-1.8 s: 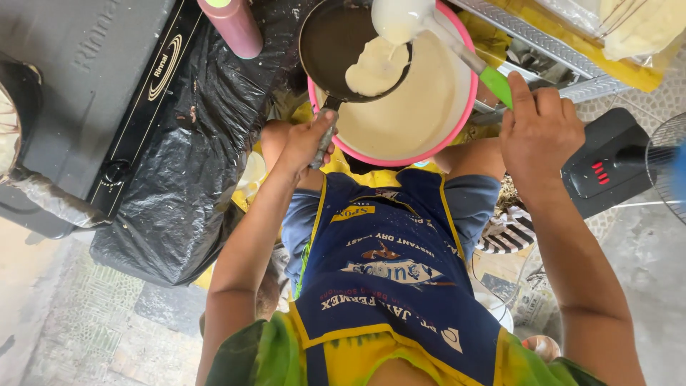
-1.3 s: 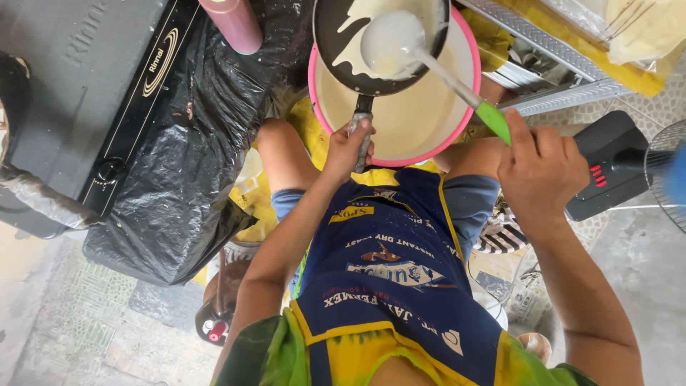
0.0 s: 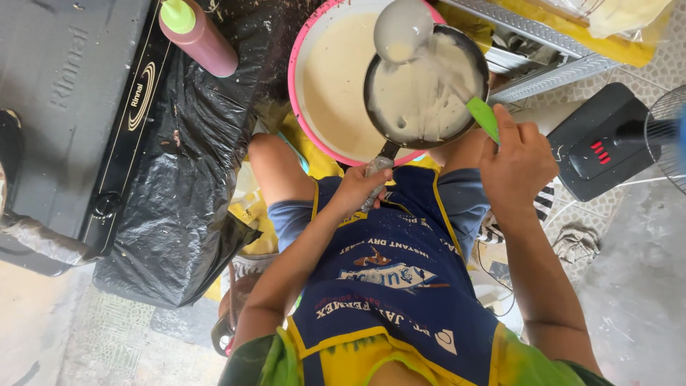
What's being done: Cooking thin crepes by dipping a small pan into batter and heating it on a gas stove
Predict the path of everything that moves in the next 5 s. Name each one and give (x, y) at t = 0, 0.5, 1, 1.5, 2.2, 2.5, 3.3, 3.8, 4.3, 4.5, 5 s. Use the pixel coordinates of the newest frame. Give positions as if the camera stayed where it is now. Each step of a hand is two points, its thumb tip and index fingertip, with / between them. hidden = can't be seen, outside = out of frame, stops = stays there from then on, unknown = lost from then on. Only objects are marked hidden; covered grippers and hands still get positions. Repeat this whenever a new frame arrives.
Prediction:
small black crepe pan with wrapped handle: (426, 87) (374, 75) (375, 87) (372, 75) (256, 62) (12, 154) outside stops
small black crepe pan with wrapped handle: (5, 166) (5, 166) (5, 166) (5, 166) outside (5, 96) outside outside outside outside (126, 179)
metal ladle with green handle: (442, 73) (440, 117) (412, 139) (406, 153) hidden hidden (431, 159) stops
thin crepe with chocolate stripes: outside outside outside outside outside (135, 133) outside (600, 10) outside stops
left hand: (391, 170)/(386, 180) (325, 148)/(308, 144) (313, 148)/(310, 139) (326, 149)/(316, 148) (247, 199)/(251, 202) (77, 225)/(100, 228) (170, 242)/(215, 228) (247, 188)/(281, 195) (347, 155)/(347, 152) (403, 144)/(379, 103) (225, 251)/(227, 254)
right hand: (498, 137)/(500, 107) (483, 154)/(482, 138) (442, 167)/(434, 149) (405, 171)/(412, 147) outside outside (585, 88)/(584, 70) (614, 62)/(659, 16) outside (439, 66)/(411, 99) (203, 68)/(217, 2)

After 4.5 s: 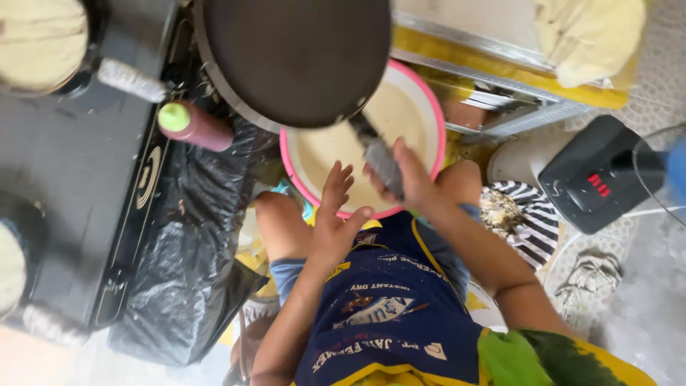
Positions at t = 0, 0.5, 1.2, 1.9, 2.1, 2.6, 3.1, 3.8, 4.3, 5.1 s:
small black crepe pan with wrapped handle: (294, 48) (128, 246) (364, 172) (207, 169) (159, 192) (312, 147) (389, 154) (330, 148) (340, 127) (322, 118)
metal ladle with green handle: (412, 208) (412, 208) (412, 208) (412, 208) (412, 208) (412, 208) (413, 191) (414, 167) (425, 164) (360, 135)
chocolate sauce squeeze bottle with green cap: (196, 127) (199, 125) (393, 181) (283, 122) (206, 120) (196, 134) stops
left hand: (369, 210)/(345, 173) (210, 318)/(214, 320) (343, 252)/(339, 265) (251, 271)/(253, 286) (219, 292)/(221, 308) (309, 267)/(300, 274) (363, 261)/(354, 267) (309, 232)/(293, 248) (307, 203)/(288, 216) (321, 208)/(334, 220)
right hand: (394, 139)/(375, 167) (190, 146)/(199, 91) (372, 206)/(396, 166) (275, 130)/(279, 94) (204, 142)/(202, 101) (311, 117)/(309, 94) (535, 217)/(547, 207) (435, 169)/(434, 171) (500, 179)/(488, 153) (447, 172)/(421, 149)

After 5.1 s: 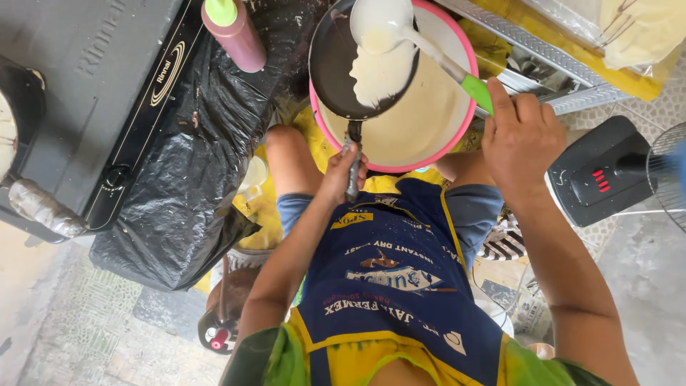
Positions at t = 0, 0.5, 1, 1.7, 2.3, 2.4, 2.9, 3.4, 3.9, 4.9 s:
small black crepe pan with wrapped handle: (363, 58) (405, 83) (425, 93) (436, 86) (437, 85) (420, 80) (401, 90) (384, 63) (388, 83) outside
metal ladle with green handle: (434, 54) (436, 86) (474, 92) (496, 86) (498, 82) (500, 88) (438, 139) (427, 154) (440, 162) (440, 162)
left hand: (354, 144)/(364, 160) (379, 122)/(377, 146) (382, 162)/(374, 173) (393, 166)/(385, 179) (392, 163)/(385, 178) (382, 158)/(375, 172) (335, 147)/(320, 153) (345, 147)/(329, 153) (370, 149)/(363, 169) outside
right hand: (508, 114)/(491, 81) (489, 140)/(487, 116) (508, 154)/(514, 130) (532, 162)/(546, 129) (528, 157)/(545, 125) (530, 158)/(547, 131) (467, 165)/(461, 153) (432, 173)/(438, 153) outside (564, 59)/(527, 44)

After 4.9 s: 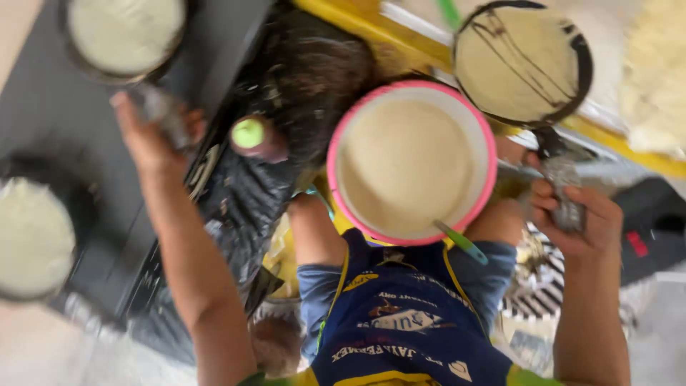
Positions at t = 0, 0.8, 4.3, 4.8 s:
small black crepe pan with wrapped handle: (125, 27) (193, 39) (193, 39) hidden
small black crepe pan with wrapped handle: (522, 63) outside outside (614, 30)
thin crepe with chocolate stripes: (519, 64) (648, 115) outside outside
left hand: (123, 103)/(177, 106) (317, 223)/(340, 245) (604, 61)/(595, 49) (632, 66)/(612, 42)
right hand: (572, 194)/(535, 166) (654, 171)/outside (662, 44)/(659, 34) unknown

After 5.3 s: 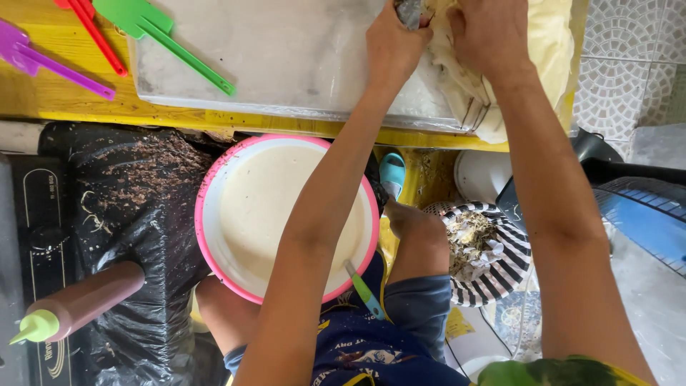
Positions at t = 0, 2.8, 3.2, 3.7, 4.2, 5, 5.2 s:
small black crepe pan with wrapped handle: (408, 9) outside outside (279, 314) (213, 330) (129, 375) (215, 321)
chocolate sauce squeeze bottle with green cap: (84, 301) (84, 301) (95, 315) (310, 353) (290, 368) (58, 355) (58, 355)
thin crepe with chocolate stripes: (504, 62) hidden hidden (507, 88) stops
left hand: (428, 31)/(415, 9) outside outside (300, 385)/(297, 382) outside outside outside
right hand: (454, 8)/(467, 12) (281, 221)/(266, 191) (83, 311)/(76, 278) (298, 366)/(299, 306) (267, 367)/(290, 313) (276, 300)/(277, 266) (359, 314)/(370, 301)

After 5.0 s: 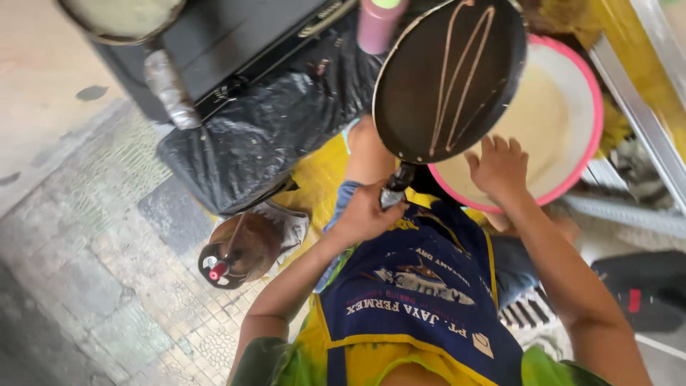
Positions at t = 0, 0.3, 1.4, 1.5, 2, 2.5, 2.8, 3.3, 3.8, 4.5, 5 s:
small black crepe pan with wrapped handle: (450, 78) (471, 119) (522, 83) (512, 72) (521, 68) (537, 145) (556, 139) (582, 154) (567, 147) (532, 133) (532, 121)
metal ladle with green handle: (513, 211) (510, 207) (579, 133) (590, 120) (584, 135) (559, 149) (606, 162) (608, 151) (581, 141) (516, 189) (497, 200)
left hand: (408, 201)/(395, 194) (415, 212)/(401, 206) (474, 146)/(454, 160) (470, 142)/(450, 156) (486, 175)/(472, 178) (494, 194)/(471, 195) (479, 208)/(461, 204) (493, 225)/(473, 223) (483, 213)/(465, 211) (426, 153)/(426, 157) (443, 165)/(426, 158)
right hand: (465, 160)/(485, 139) (523, 225)/(529, 226) (635, 222)/(643, 181) (632, 210)/(657, 176) (657, 242)/(650, 194) (592, 223)/(613, 196) (620, 244)/(646, 221) (631, 248)/(665, 215) (606, 226)/(636, 205) (542, 228)/(542, 212) (503, 217)/(516, 206)

